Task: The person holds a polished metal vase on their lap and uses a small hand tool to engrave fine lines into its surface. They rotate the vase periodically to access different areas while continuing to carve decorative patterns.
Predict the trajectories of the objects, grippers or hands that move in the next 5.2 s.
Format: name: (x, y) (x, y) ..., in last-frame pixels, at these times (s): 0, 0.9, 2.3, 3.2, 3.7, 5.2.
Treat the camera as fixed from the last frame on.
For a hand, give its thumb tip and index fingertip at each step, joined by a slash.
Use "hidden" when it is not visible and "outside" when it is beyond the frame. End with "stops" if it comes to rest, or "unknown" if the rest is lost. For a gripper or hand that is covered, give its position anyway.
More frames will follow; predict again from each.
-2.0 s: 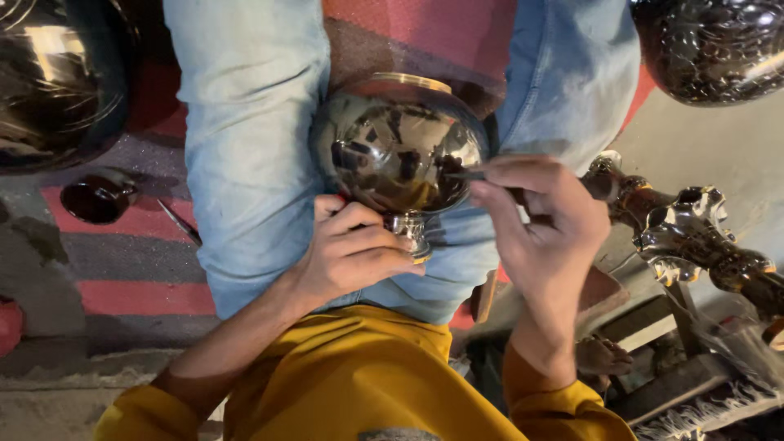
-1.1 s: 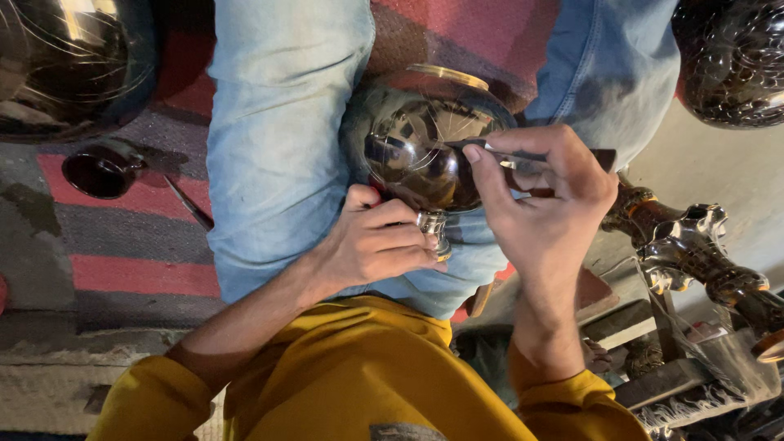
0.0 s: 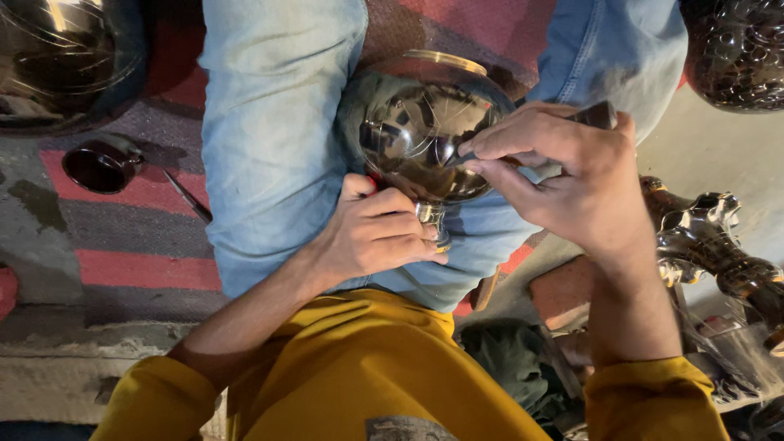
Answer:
round polished metal vase with gold rim: (428, 135) (442, 138) (464, 140) (460, 145) (461, 148) (455, 152)
dark-handled engraving tool: (529, 137) (556, 164) (600, 184) (604, 187) (577, 213) (540, 239)
small red-handled tool: (370, 183) (383, 183) (395, 189) (389, 193) (391, 197) (381, 204)
left hand: (439, 254)/(428, 254) (452, 260)/(433, 250) (472, 249)/(456, 250) (470, 263)/(444, 257) (472, 266)/(443, 260) (466, 276)/(434, 271)
right hand: (470, 165)/(483, 148) (500, 186)/(503, 182) (566, 179)/(596, 177) (565, 167)/(587, 175) (551, 192)/(574, 201) (518, 218)/(541, 228)

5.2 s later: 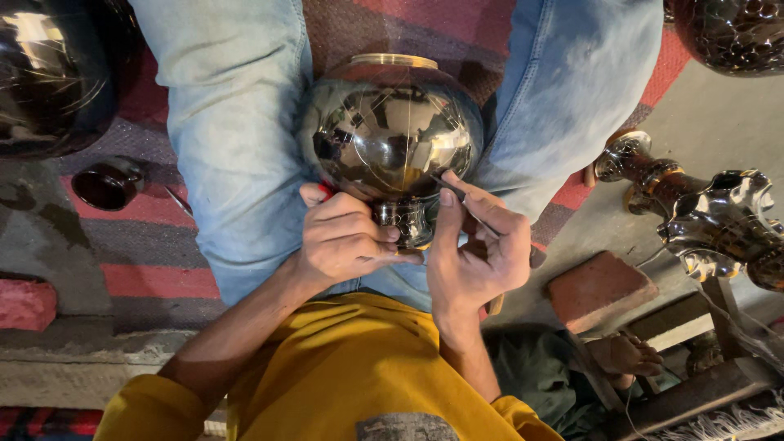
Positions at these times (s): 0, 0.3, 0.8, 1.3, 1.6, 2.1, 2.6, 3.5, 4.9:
round polished metal vase with gold rim: (392, 137) (391, 138) (390, 139) (386, 139) (386, 138) (367, 133) (345, 123) (341, 132) (352, 146)
dark-handled engraving tool: (474, 213) (471, 217) (460, 222) (447, 227) (442, 228) (451, 155) (386, 101) (387, 110) (424, 167)
small red-handled tool: (326, 191) (324, 193) (323, 192) (322, 191) (320, 190) (310, 190) (297, 181) (293, 187) (300, 199)
left hand: (417, 257)/(380, 251) (414, 256)/(377, 252) (406, 246)/(376, 252) (401, 259)/(379, 253) (399, 255)/(378, 251) (385, 250)/(367, 249) (361, 241)/(351, 244) (360, 247)/(343, 253) (371, 258)/(348, 267)
right hand: (453, 194)/(473, 202) (445, 197)/(466, 208) (435, 204)/(457, 213) (423, 207)/(441, 218) (415, 209)/(434, 216) (409, 153)/(427, 148) (336, 102)/(352, 98) (340, 134)/(347, 120) (375, 179)/(372, 177)

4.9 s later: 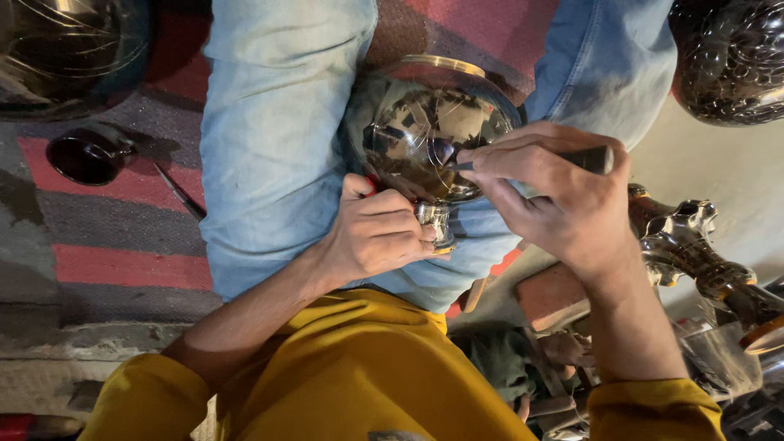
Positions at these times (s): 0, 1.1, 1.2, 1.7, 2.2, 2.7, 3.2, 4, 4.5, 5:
round polished metal vase with gold rim: (432, 138) (439, 145) (441, 144) (448, 141) (450, 141) (449, 145) (450, 152) (452, 157) stops
dark-handled engraving tool: (533, 163) (548, 188) (550, 187) (582, 176) (587, 170) (580, 178) (574, 197) (553, 221) (545, 228) (533, 234)
small red-handled tool: (372, 184) (378, 190) (379, 190) (382, 187) (385, 185) (384, 189) (385, 195) (386, 200) (384, 200) (381, 205)
left hand: (436, 243)/(420, 250) (446, 252)/(424, 251) (449, 254)/(426, 251) (460, 253)/(437, 250) (456, 240)/(439, 242) (457, 249)/(442, 250) (460, 255)/(434, 258) (454, 253)/(442, 261) (451, 258)/(437, 261) (452, 259)/(438, 265)
right hand: (474, 170)/(486, 167) (489, 200)/(502, 198) (495, 203)/(509, 201) (562, 165)/(581, 165) (550, 156)/(575, 159) (545, 163)/(570, 169) (545, 178)/(567, 185) (528, 202)/(549, 212) (518, 208)/(540, 216) (512, 214)/(534, 222)

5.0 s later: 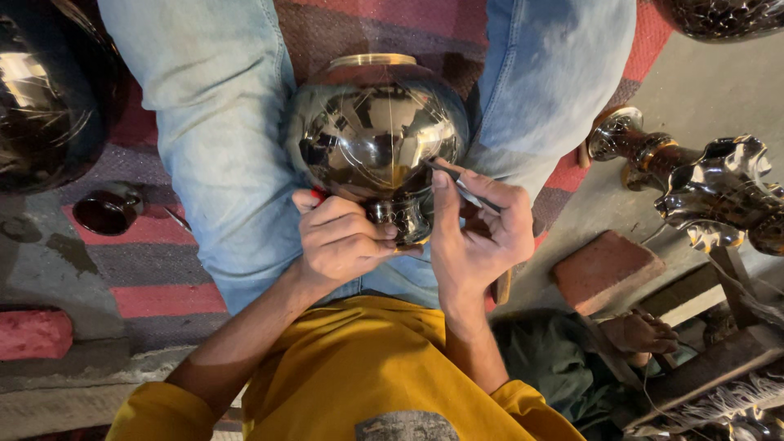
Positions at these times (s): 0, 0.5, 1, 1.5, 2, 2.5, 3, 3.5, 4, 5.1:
round polished metal vase with gold rim: (379, 137) (376, 142) (375, 148) (371, 151) (371, 153) (371, 152) (362, 145) (352, 134) (342, 135) (352, 141)
dark-handled engraving tool: (473, 195) (468, 207) (461, 217) (450, 229) (462, 225) (553, 147) (552, 124) (440, 118) (391, 107) (420, 114)
small red-handled tool: (317, 195) (315, 199) (315, 204) (313, 206) (322, 207) (332, 208) (297, 196) hidden hidden hidden
left hand: (407, 238)/(386, 245) (399, 237)/(383, 249) (399, 250)/(379, 258) (402, 256)/(377, 261) (402, 281)/(392, 284) (403, 260)/(396, 257) (388, 268)/(360, 260) (381, 266)/(351, 250) (377, 261)/(342, 251) (390, 269)/(355, 254)
right hand: (447, 178)/(470, 181) (437, 189)/(460, 192) (432, 196)/(455, 201) (417, 209)/(439, 219) (427, 203)/(448, 210) (529, 134)/(552, 137) (523, 111)/(551, 112) (393, 123)/(410, 108) (339, 112)/(355, 102) (377, 163)/(369, 141)

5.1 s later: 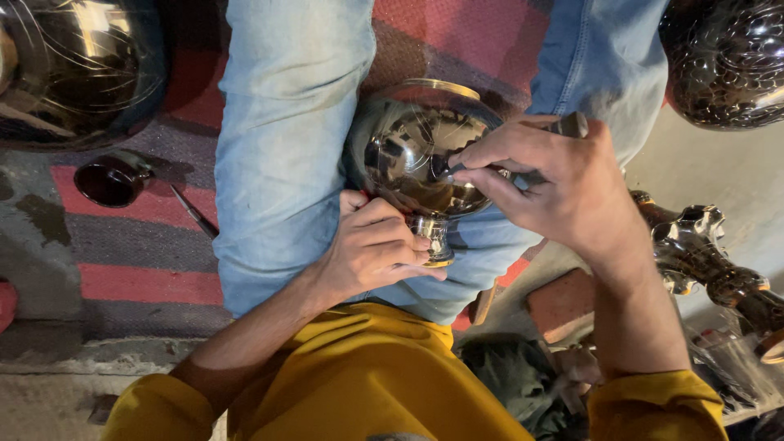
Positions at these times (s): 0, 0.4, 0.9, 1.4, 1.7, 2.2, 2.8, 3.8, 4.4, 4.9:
round polished metal vase with gold rim: (428, 157) (431, 157) (433, 161) (437, 165) (441, 168) (447, 160) (447, 157) (449, 161) stops
dark-handled engraving tool: (519, 148) (528, 161) (536, 182) (544, 199) (559, 189) (568, 199) (576, 183) (561, 214) (546, 221) (536, 235)
left hand: (440, 276)/(416, 259) (441, 275)/(419, 257) (444, 281)/(422, 265) (450, 282)/(424, 268) (455, 276)/(426, 266) (458, 268)/(427, 264) (460, 266)/(429, 259) (465, 268)/(429, 264) (459, 264)/(428, 264) (459, 272)/(423, 270)
right hand: (465, 182)/(469, 163) (468, 190)/(477, 171) (483, 203)/(481, 193) (499, 227)/(492, 216) (509, 206)/(517, 200) (536, 192)/(557, 190) (541, 167)/(562, 171) (531, 192)/(551, 201) (520, 203)/(540, 210) (511, 211)/(531, 219)

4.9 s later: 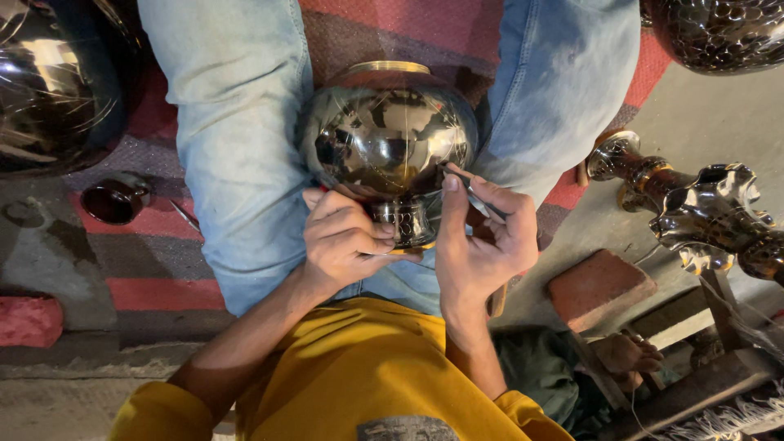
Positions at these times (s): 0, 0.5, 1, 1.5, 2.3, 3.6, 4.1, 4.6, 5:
round polished metal vase with gold rim: (390, 141) (387, 144) (387, 146) (387, 147) (389, 146) (352, 120) (354, 122) stops
dark-handled engraving tool: (483, 205) (477, 216) (471, 224) (456, 229) (519, 208) (397, 78) (407, 81) stops
small red-handled tool: (325, 190) (323, 194) (323, 195) (323, 195) (323, 196) (310, 172) (314, 172) stops
left hand: (416, 252)/(375, 252) (415, 249)/(378, 252) (410, 250)/(379, 251) (410, 253)/(380, 253) (401, 238)/(382, 250) (367, 227)/(358, 226) (370, 228)/(359, 227) stops
right hand: (455, 182)/(476, 188) (448, 192)/(469, 199) (437, 197)/(459, 207) (425, 206)/(444, 209) (490, 193)/(514, 196) (349, 87)/(362, 81) (359, 103)/(368, 89) (369, 125)/(363, 102) (376, 136)/(368, 120)

